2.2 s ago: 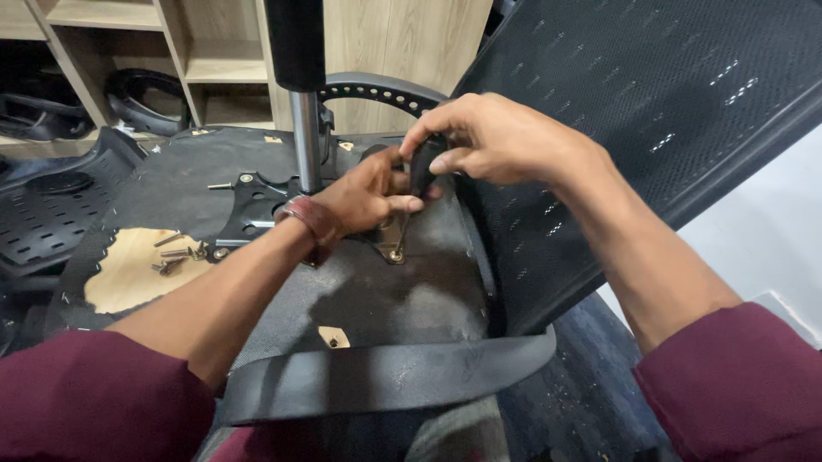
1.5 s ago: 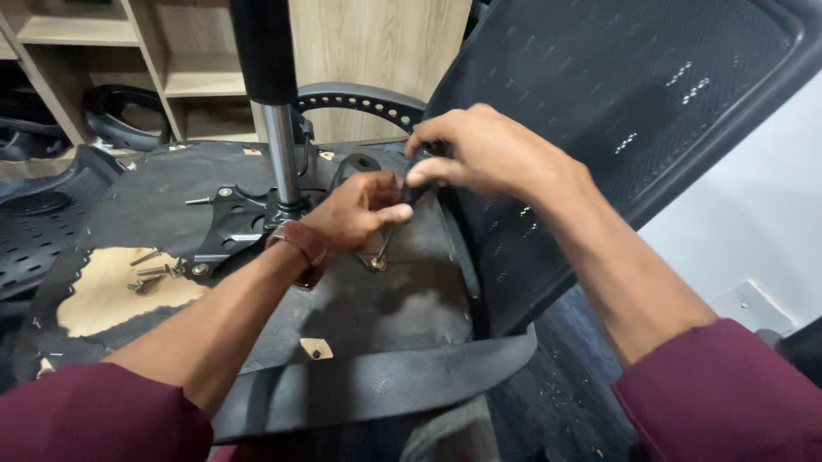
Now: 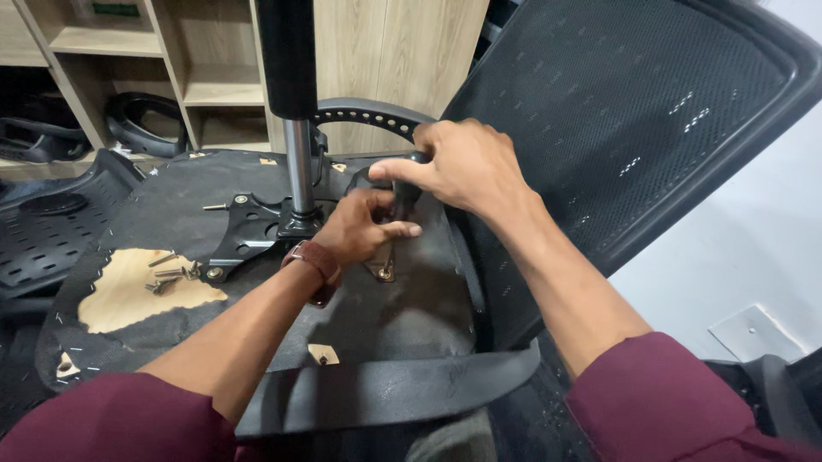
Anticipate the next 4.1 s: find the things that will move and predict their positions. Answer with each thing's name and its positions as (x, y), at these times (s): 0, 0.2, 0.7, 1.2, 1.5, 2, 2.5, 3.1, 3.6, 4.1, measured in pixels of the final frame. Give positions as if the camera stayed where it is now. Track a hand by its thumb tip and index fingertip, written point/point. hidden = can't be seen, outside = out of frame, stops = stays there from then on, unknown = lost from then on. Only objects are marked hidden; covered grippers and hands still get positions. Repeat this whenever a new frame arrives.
left hand: (414, 234)/(404, 224) (406, 224)/(404, 202) (404, 225)/(393, 220) (406, 226)/(382, 222) (405, 228)/(396, 218) (409, 219)/(400, 210) (411, 223)/(405, 214) (416, 215)/(391, 218) (416, 221)/(401, 215) (415, 219)/(408, 212)
right hand: (385, 174)/(437, 173) (400, 185)/(393, 150) (375, 164)/(420, 151) (369, 171)/(433, 161) (395, 173)/(387, 155) (372, 165)/(391, 139) (373, 158)/(417, 145) (388, 161)/(429, 144) (372, 165)/(427, 154) (391, 169)/(398, 138)

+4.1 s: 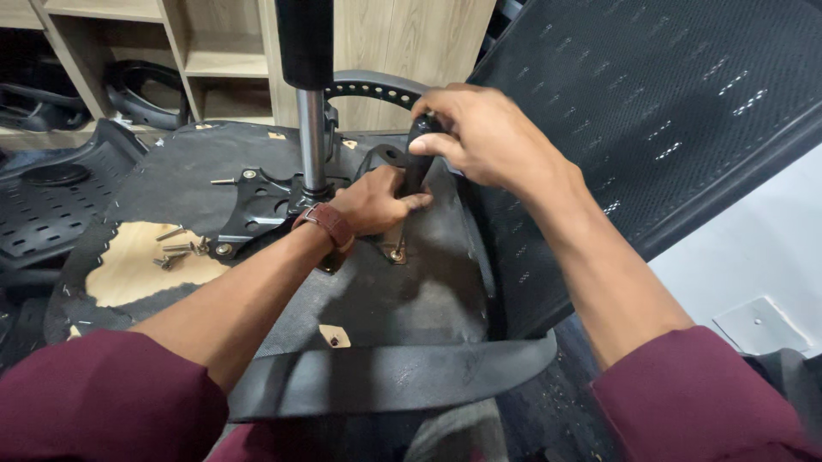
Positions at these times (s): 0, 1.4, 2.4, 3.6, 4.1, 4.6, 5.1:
left hand: (430, 200)/(422, 193) (432, 198)/(412, 202) (434, 206)/(412, 190) (431, 220)/(428, 193) (415, 201)/(425, 169) (444, 217)/(434, 199) (418, 201)/(422, 179)
right hand: (411, 146)/(419, 114) (414, 144)/(439, 124) (412, 146)/(413, 105) (406, 152)/(435, 126) (424, 139)/(405, 120) (402, 155)/(459, 139) (429, 154)/(416, 107)

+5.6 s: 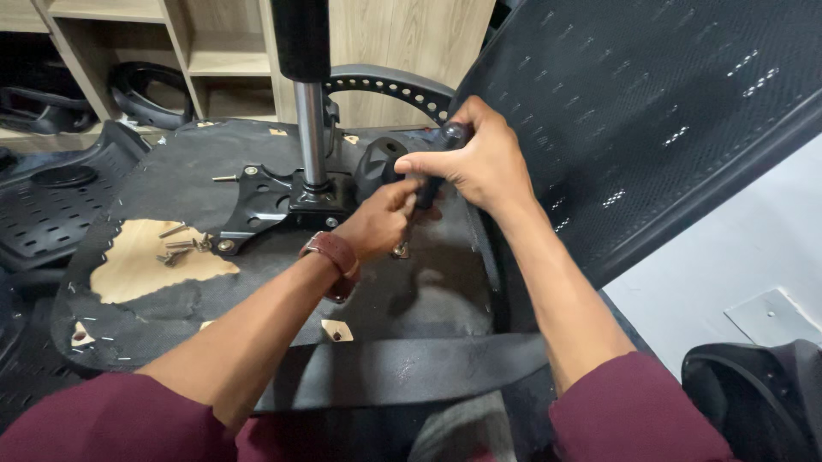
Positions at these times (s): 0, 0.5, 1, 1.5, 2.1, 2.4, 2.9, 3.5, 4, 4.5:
black-handled screwdriver: (430, 184) (458, 192) (395, 221) (384, 279) (387, 279) (391, 277) (390, 279) (386, 280) (400, 265) (406, 250)
black mesh-back office chair: (342, 234) (342, 234) (342, 234) (338, 237) (337, 237) (338, 236) (343, 235) (342, 235) (324, 235) (306, 232)
left hand: (413, 198)/(438, 194) (406, 239)/(418, 224) (364, 260)/(370, 233) (349, 277)/(380, 246) (351, 285)/(383, 257) (353, 285)/(386, 259) (385, 287)/(395, 261) (385, 283)/(395, 263) (397, 266)/(400, 241) (382, 272)/(398, 234)
right hand: (405, 166)/(457, 143) (456, 132)/(452, 153) (368, 240)/(378, 224) (374, 306)/(367, 266) (380, 307)/(370, 269) (386, 306)/(373, 267) (387, 311)/(381, 261) (390, 291)/(381, 259) (390, 284)/(395, 254) (392, 264)/(396, 237)

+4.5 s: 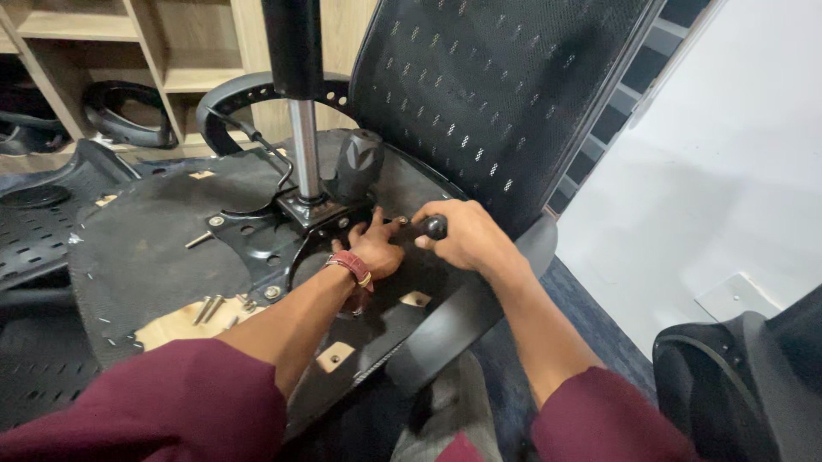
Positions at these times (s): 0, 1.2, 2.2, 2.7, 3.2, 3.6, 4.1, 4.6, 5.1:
black-handled screwdriver: (426, 228) (355, 279) (377, 269) (402, 246) (406, 244) (411, 265) (407, 270) (429, 242) (420, 255)
black mesh-back office chair: (330, 227) (314, 222) (296, 237) (297, 234) (302, 222) (309, 224) (305, 226) (307, 226) (314, 227)
left hand: (395, 257)/(402, 222) (289, 318)/(266, 242) (334, 325)/(278, 277) (364, 326)/(307, 267) (371, 300)/(348, 259) (309, 286)/(303, 254) (272, 287)/(250, 255) (310, 310)/(292, 267) (343, 326)/(333, 285)
right hand: (417, 242)/(416, 219) (350, 299)/(336, 265) (350, 274)/(357, 258) (374, 258)/(381, 236) (380, 252)/(381, 226) (378, 269)/(389, 253) (379, 274)/(388, 257) (406, 253)/(408, 235) (387, 260)/(396, 240)

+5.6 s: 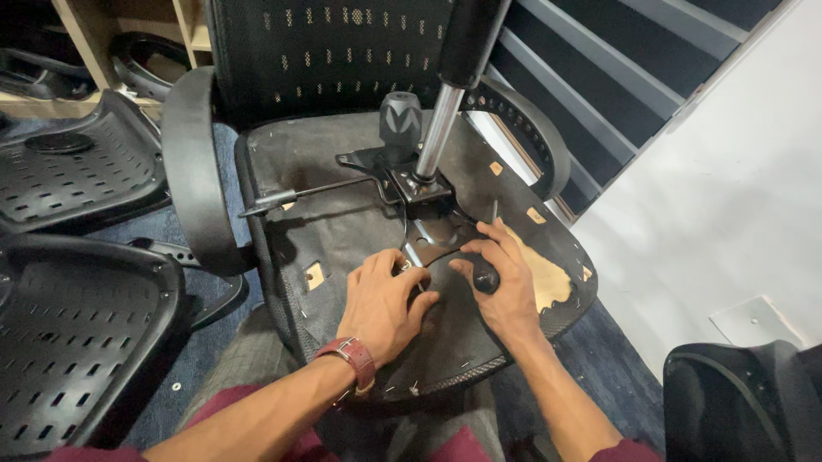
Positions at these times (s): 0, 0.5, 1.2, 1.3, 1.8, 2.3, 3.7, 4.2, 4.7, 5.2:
black-handled screwdriver: (487, 269) (469, 270) (458, 271) (459, 269) (480, 270) (478, 261) (462, 255) (461, 252) (476, 252) (471, 234)
black mesh-back office chair: (408, 204) (406, 206) (405, 207) (403, 206) (400, 212) (415, 213) (403, 206) (386, 205) (388, 207) (394, 209)
left hand: (433, 298)/(425, 279) (422, 290)/(414, 271) (416, 290)/(411, 268) (415, 290)/(408, 276) (425, 276)/(414, 272) (421, 207)/(411, 202) (404, 226)/(386, 224) (399, 238)/(383, 237) (424, 252)/(409, 251) (475, 266)/(464, 279)
right hand: (454, 266)/(467, 251) (442, 271)/(453, 252) (432, 268)/(443, 250) (432, 268)/(444, 250) (451, 273)/(464, 253) (451, 260)/(464, 239) (433, 255)/(445, 236) (435, 254)/(444, 235) (448, 257)/(458, 235) (456, 255)/(453, 227)

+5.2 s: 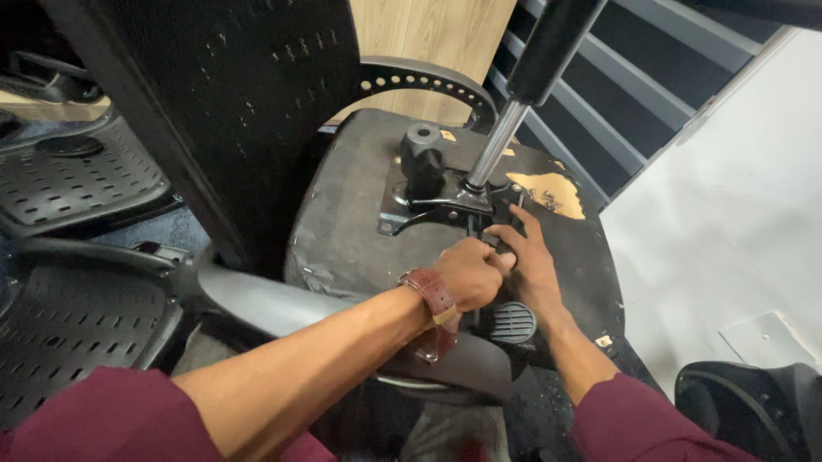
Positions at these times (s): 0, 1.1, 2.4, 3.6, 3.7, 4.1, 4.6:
black-handled screwdriver: (507, 237) (498, 245) (493, 244) (479, 264) stops
left hand: (512, 264)/(500, 278) (368, 183)/(376, 198) (405, 237)/(378, 195) (398, 236)/(384, 199) stops
right hand: (492, 257)/(490, 230) (472, 244)/(487, 231) (484, 265)/(481, 231) (466, 224)/(463, 247) (466, 223)/(460, 244) stops

